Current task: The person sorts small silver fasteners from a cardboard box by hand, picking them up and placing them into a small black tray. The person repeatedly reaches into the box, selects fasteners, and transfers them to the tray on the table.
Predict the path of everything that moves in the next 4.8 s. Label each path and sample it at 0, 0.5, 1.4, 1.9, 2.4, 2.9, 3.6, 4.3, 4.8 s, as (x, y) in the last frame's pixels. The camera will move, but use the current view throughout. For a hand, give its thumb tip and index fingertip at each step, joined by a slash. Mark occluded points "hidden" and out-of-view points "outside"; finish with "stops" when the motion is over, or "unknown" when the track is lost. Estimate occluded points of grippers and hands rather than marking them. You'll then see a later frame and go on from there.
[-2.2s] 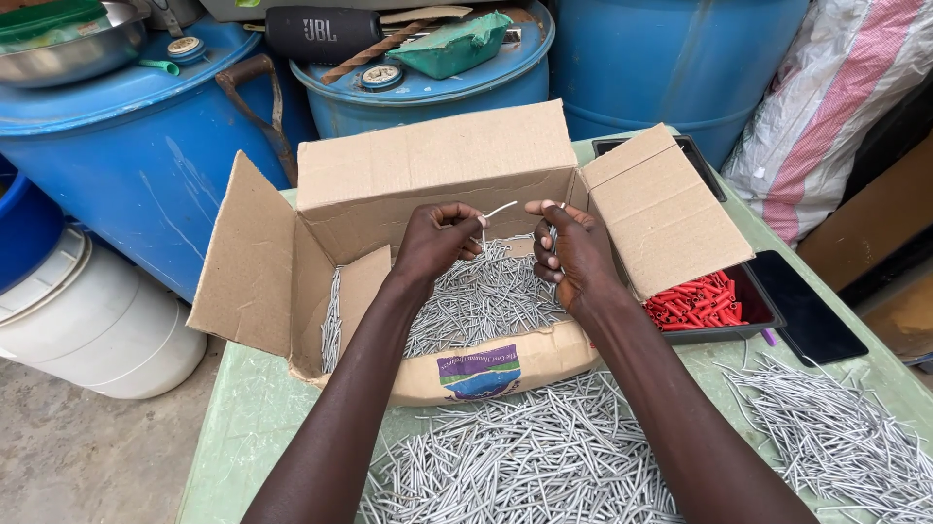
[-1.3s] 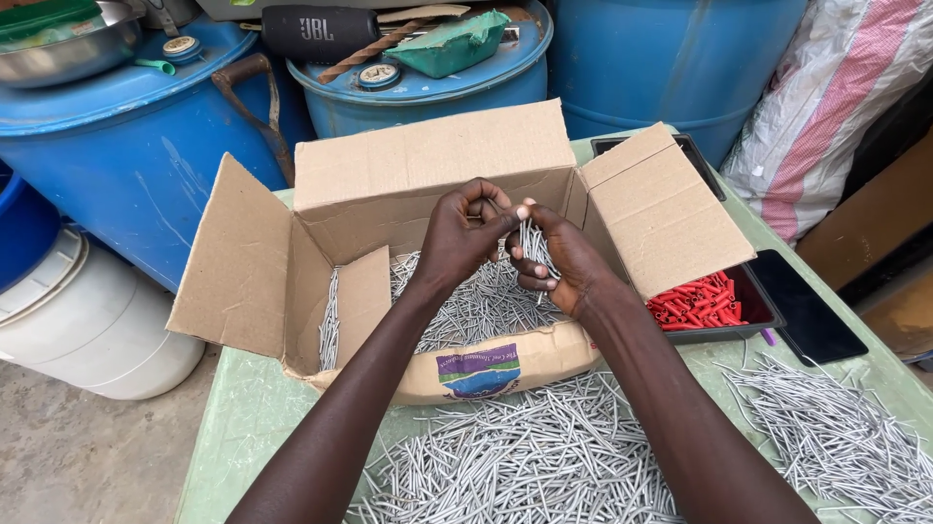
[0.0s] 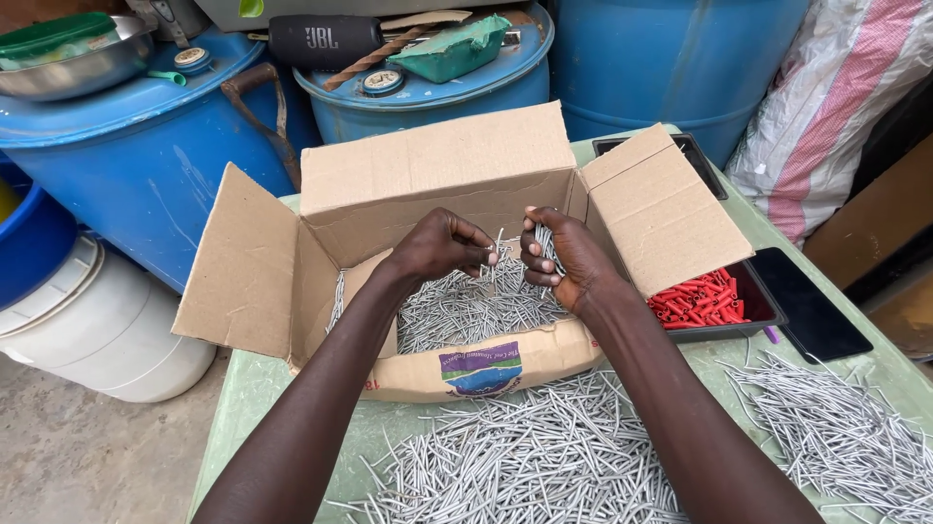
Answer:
bunch of silver fasteners: (547, 245) (542, 251) (552, 247) (614, 382) (585, 413) (562, 427) hidden hidden hidden
left hand: (492, 261)/(501, 247) (500, 240)/(500, 225) (502, 198)/(524, 176) (546, 460)/(561, 417) (498, 431)/(514, 426) (497, 472)/(514, 450) (465, 465)/(496, 438) (436, 218)/(449, 185) (454, 272)/(466, 275)
right hand: (526, 213)/(526, 224) (522, 219)/(515, 229) (533, 201)/(536, 234) (566, 381)/(612, 416) (550, 435)/(553, 414) (531, 451)/(544, 424) (574, 499)/(540, 444) (496, 275)/(481, 271) (516, 264)/(520, 263)

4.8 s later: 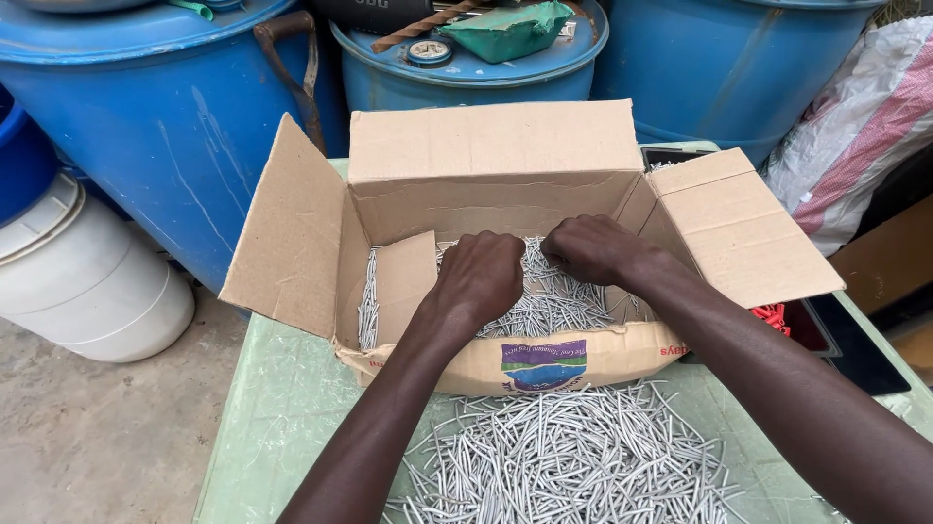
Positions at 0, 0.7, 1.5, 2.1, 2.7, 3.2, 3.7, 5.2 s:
bunch of silver fasteners: hidden hidden hidden hidden (591, 232) (560, 225) (566, 234) (532, 261)
left hand: (512, 265)/(519, 269) (500, 291)/(505, 297) (503, 243)/(511, 246) (506, 255)/(516, 254) (520, 262)/(529, 263) (552, 221)/(555, 217) (523, 210)/(528, 210) (482, 249)/(494, 254)
right hand: (561, 264)/(563, 263) (556, 277)/(554, 267) (564, 263)/(562, 261) (570, 252)/(572, 256) (573, 204)/(569, 220) (566, 191)/(550, 219) (548, 197)/(556, 218) (523, 276)/(522, 277)

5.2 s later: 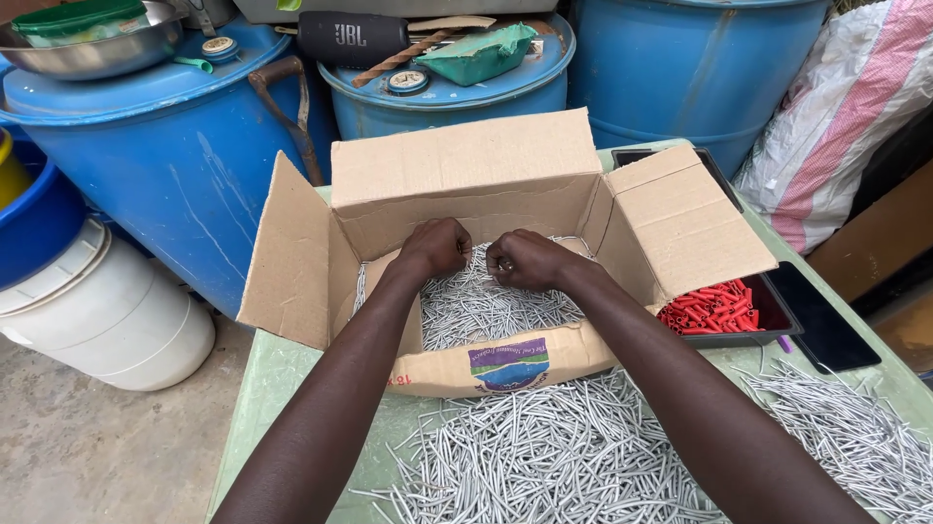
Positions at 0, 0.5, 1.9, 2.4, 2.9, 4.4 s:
bunch of silver fasteners: (503, 265) (522, 233) (526, 251) (528, 213) (538, 226) (523, 247)
left hand: (459, 258)/(471, 262) (474, 272)/(485, 271) (492, 242)/(501, 238) (501, 237)/(505, 234) (461, 264)/(469, 251) (448, 272)/(456, 272)
right hand: (496, 279)/(495, 281) (503, 207)/(513, 222) (509, 236)/(505, 248) (521, 205)/(518, 215) (518, 202)/(528, 213) (516, 255)/(509, 261)

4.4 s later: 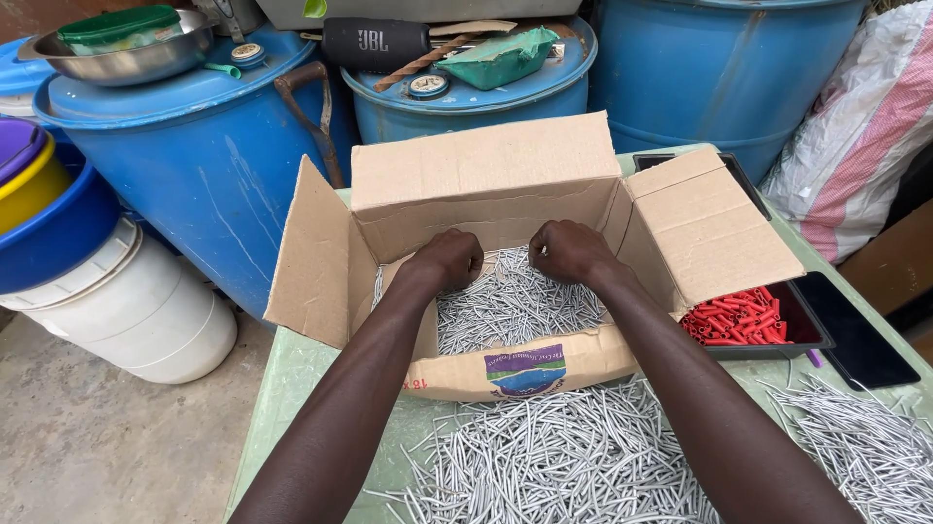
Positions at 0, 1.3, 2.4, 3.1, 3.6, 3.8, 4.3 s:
bunch of silver fasteners: (542, 250) (542, 249) (533, 247) (549, 232) (527, 250) (508, 257) (523, 231)
left hand: (466, 274)/(474, 274) (508, 233)/(511, 222) (519, 193)/(531, 208) (501, 278)/(509, 276) (483, 262)/(495, 259) (483, 254)/(495, 248) (488, 224)/(491, 213)
right hand: (536, 258)/(529, 264) (525, 223)/(519, 238) (516, 211)/(511, 232) (531, 195)/(531, 225) (517, 253)/(509, 266) (505, 259)/(499, 267) (489, 228)/(493, 235)

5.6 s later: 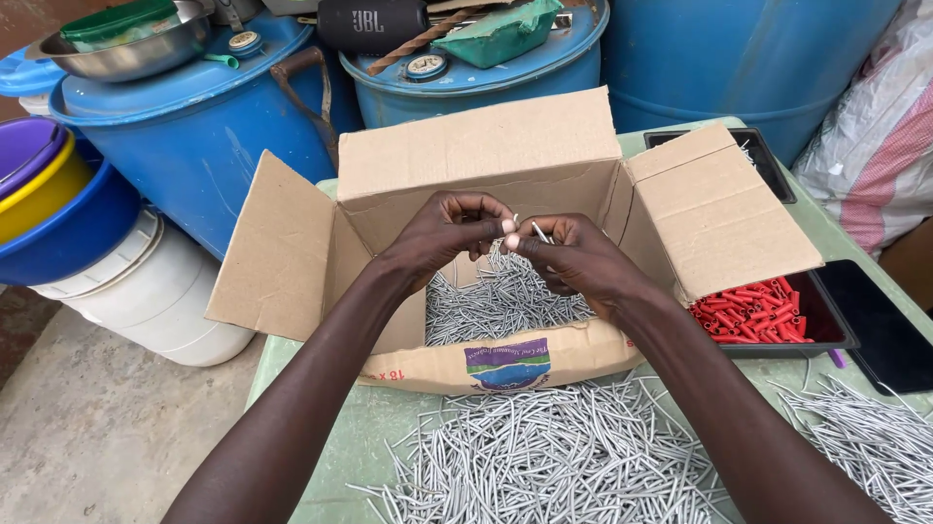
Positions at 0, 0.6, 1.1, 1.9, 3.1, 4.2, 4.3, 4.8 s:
bunch of silver fasteners: (541, 237) (555, 264) (563, 255) (565, 247) (565, 241) (555, 249) (560, 245) (568, 256)
left hand: (504, 229)/(514, 219) (435, 267)/(443, 265) (479, 261)/(494, 253) (505, 268)/(516, 242) (506, 249)/(519, 235) (542, 225)/(544, 213) (531, 219)/(530, 197) (489, 291)/(494, 289)
right hand: (508, 241)/(509, 254) (523, 230)/(525, 253) (532, 221)/(543, 243) (542, 219)/(528, 236) (547, 202)/(542, 230) (540, 210)/(527, 231) (543, 200)/(530, 225) (534, 209)/(545, 238)

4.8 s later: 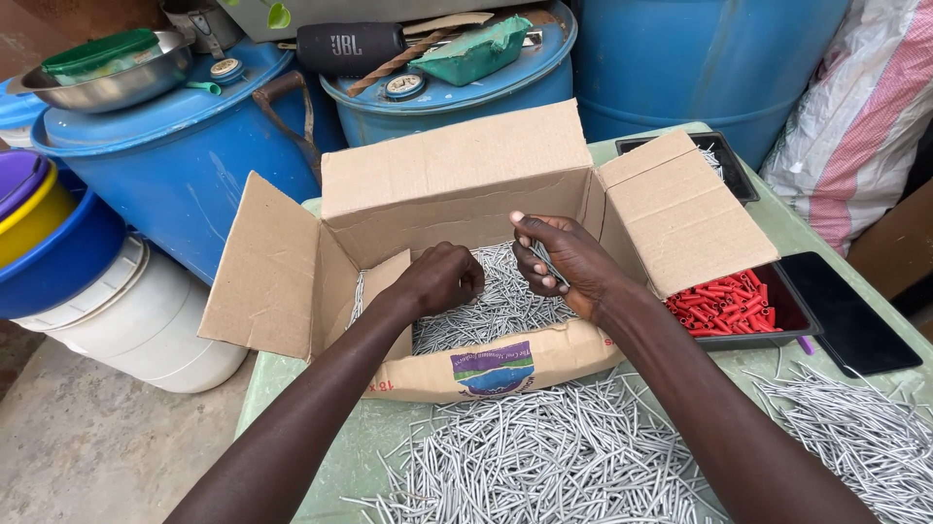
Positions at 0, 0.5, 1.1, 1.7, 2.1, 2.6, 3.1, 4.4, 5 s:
bunch of silver fasteners: (544, 258) (538, 264) (543, 258) (557, 266) (546, 260) (557, 244) (552, 246) (552, 256) (553, 233)
left hand: (473, 297)/(479, 295) (483, 258)/(490, 252) (531, 221)/(530, 209) (478, 285)/(484, 286) (522, 212)/(524, 206) (474, 258)/(485, 258) (464, 284)/(474, 278) (492, 250)/(500, 244) (514, 236)/(513, 232)
right hand: (510, 215)/(521, 242) (516, 230)/(511, 251) (534, 202)/(514, 226) (523, 206)/(540, 244) (524, 203)/(509, 239) (545, 194)/(516, 209) (537, 205)/(509, 214) (538, 219)/(521, 233) (523, 214)/(518, 223)

